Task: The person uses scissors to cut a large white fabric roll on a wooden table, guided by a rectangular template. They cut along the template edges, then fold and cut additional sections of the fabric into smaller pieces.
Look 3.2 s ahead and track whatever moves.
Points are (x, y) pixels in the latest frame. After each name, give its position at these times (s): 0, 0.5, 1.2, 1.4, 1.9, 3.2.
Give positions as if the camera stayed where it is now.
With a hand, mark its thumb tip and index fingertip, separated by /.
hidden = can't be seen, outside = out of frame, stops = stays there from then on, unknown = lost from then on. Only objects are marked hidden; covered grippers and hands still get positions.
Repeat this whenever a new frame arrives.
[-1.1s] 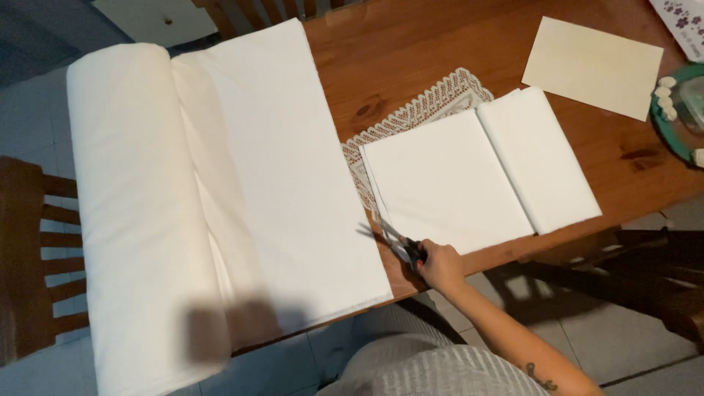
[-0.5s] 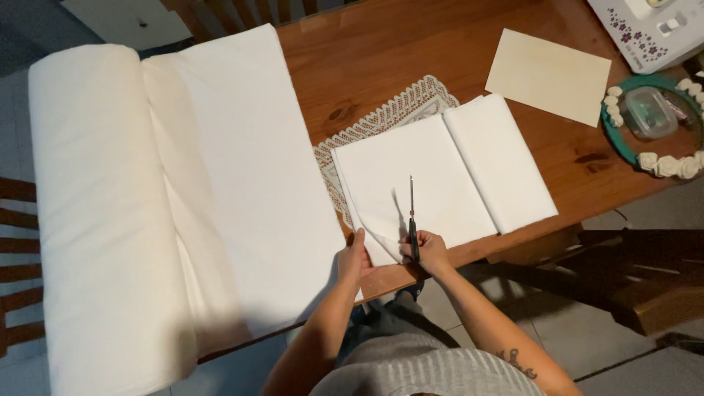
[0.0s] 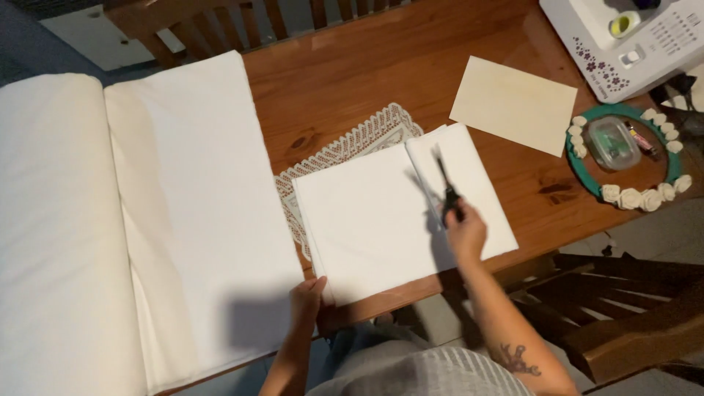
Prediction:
red and black scissors: (450, 195) (519, 180) (519, 183) (519, 183) (519, 183) hidden
large white fabric roll: (137, 231) (137, 231) (114, 251) (94, 240) (99, 203) (99, 203)
left hand: (323, 278)/(321, 289) (314, 254)/(312, 271) (228, 260)/(225, 260) (146, 294)/(131, 287) (326, 233)/(316, 245) (246, 277)/(239, 272)
right hand: (446, 216)/(452, 207) (524, 197)/(536, 191) (439, 213)/(449, 199) (433, 217)/(447, 201) (469, 186)/(467, 191) (544, 180)/(549, 189)

